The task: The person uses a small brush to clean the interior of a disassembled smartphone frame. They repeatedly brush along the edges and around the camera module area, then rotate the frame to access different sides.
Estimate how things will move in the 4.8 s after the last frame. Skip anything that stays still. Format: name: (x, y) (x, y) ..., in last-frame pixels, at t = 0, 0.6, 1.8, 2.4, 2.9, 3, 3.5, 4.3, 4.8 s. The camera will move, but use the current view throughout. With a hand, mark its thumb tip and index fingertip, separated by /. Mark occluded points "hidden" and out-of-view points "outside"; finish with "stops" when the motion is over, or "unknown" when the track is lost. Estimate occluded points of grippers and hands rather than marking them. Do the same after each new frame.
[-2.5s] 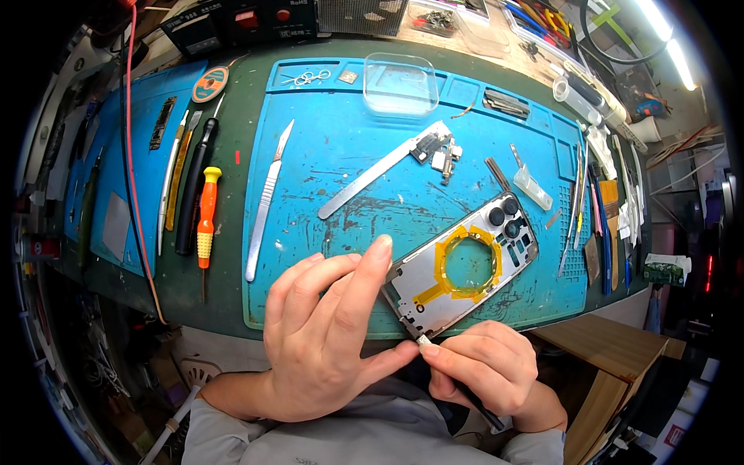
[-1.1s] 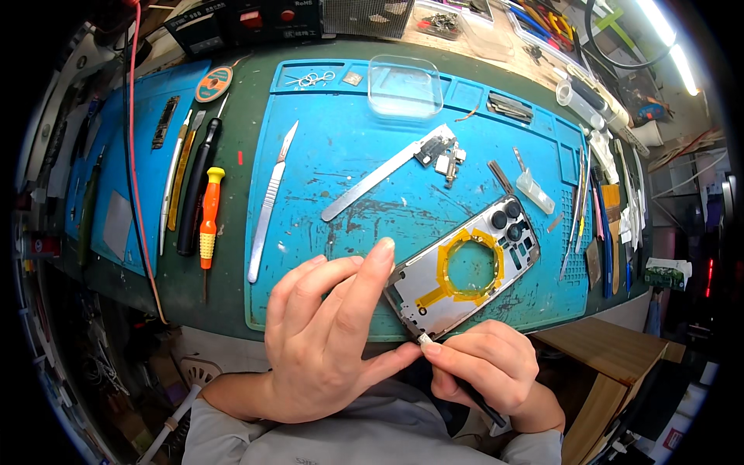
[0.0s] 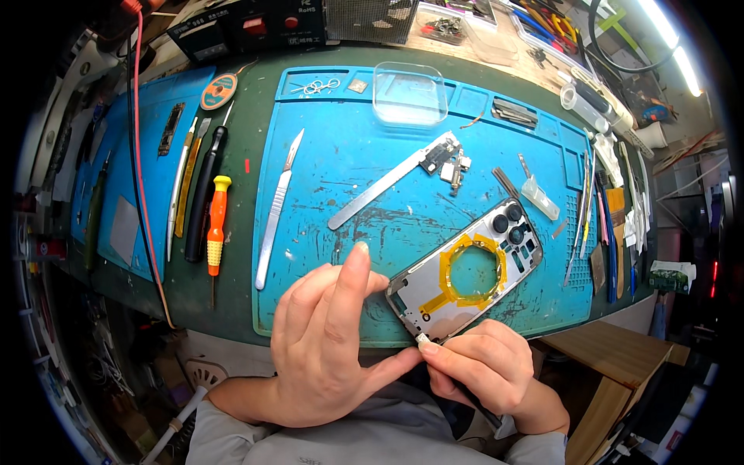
left hand: (400, 338)/(354, 236) (406, 339)/(359, 240) (407, 345)/(353, 243) (414, 342)/(355, 243) stops

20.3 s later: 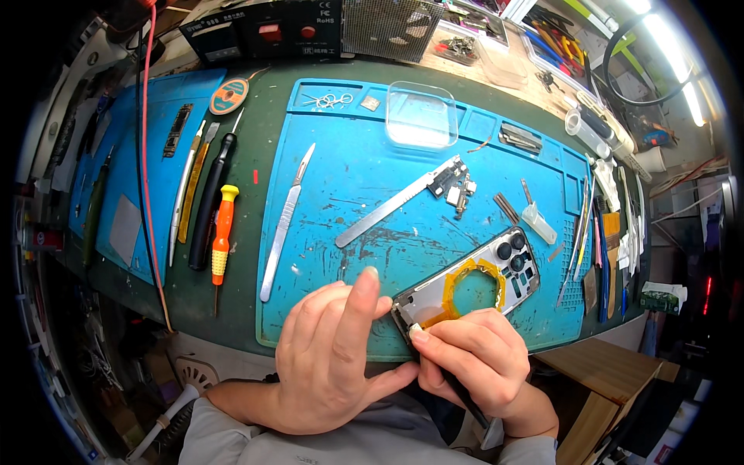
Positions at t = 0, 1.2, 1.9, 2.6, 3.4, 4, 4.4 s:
silver smartphone frame with yellow tape: (467, 294) (467, 294) (468, 297) (439, 348) stops
small black-handled brush: (450, 378) (450, 378) (470, 372) (534, 356) (487, 351) stops
left hand: (412, 357)/(371, 263) (408, 356)/(363, 259) (411, 360)/(360, 259) (379, 360)/(452, 276) (396, 374)/(395, 321) stops
right hand: (424, 348)/(419, 330) (427, 346)/(419, 331) (438, 350)/(435, 331) (505, 334)/(510, 313) (454, 337)/(446, 311) (461, 329)/(444, 310) (463, 328)/(447, 312)

